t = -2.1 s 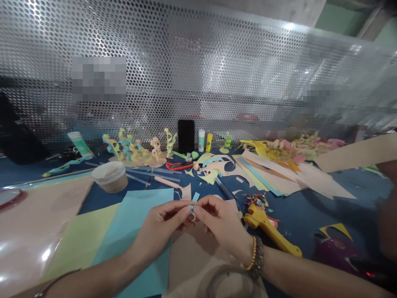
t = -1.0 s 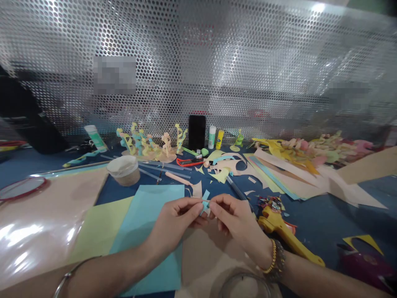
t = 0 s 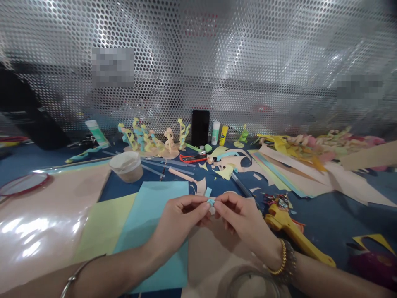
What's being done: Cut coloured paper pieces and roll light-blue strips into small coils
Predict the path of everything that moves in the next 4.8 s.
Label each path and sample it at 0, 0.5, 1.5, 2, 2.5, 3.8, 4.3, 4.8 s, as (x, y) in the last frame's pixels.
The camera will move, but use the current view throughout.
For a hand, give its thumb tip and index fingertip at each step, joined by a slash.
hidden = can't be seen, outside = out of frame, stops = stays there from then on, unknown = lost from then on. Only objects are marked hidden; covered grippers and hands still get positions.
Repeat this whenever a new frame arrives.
left hand: (213, 203)/(215, 201) (211, 201)/(213, 200) (213, 206)/(210, 213) (211, 205)/(209, 211) (211, 204)/(212, 212) (211, 199)/(213, 211) (210, 200)/(211, 208) (211, 198)/(209, 207)

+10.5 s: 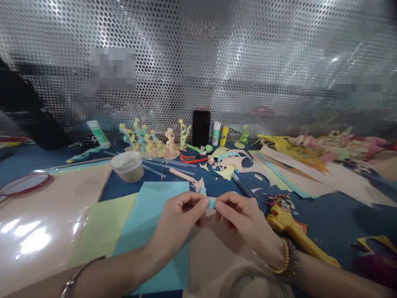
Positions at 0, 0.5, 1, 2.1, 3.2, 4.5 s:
left hand: (209, 198)/(209, 209) (209, 198)/(211, 206) (211, 201)/(209, 211) (212, 205)/(214, 214) (212, 203)/(216, 209) (214, 207)/(214, 207)

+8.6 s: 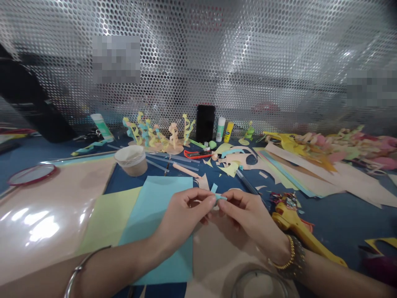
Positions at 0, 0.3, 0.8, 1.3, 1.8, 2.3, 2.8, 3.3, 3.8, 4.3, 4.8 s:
light-blue paper strip: (218, 196) (216, 197) (217, 197) (215, 196) (215, 196) (215, 196) (216, 196) (215, 198) (217, 201) (217, 205) (216, 206)
left hand: (216, 196)/(218, 203) (215, 199)/(218, 209) (213, 198)/(215, 207) (213, 198)/(214, 207) (214, 198)/(216, 208) (213, 199)/(214, 209) (215, 200)/(217, 207) (215, 198)/(217, 206) (218, 197)/(217, 205) (218, 199)/(215, 212) (215, 193)/(214, 208)
right hand: (215, 199)/(217, 208) (219, 194)/(224, 213) (223, 189)/(225, 212) (217, 195)/(218, 206) (219, 196)/(219, 206) (218, 199)/(218, 208) (218, 199)/(221, 209) (218, 197)/(220, 209) (218, 197)/(219, 209) (217, 198)/(222, 213) (215, 208)/(216, 201)

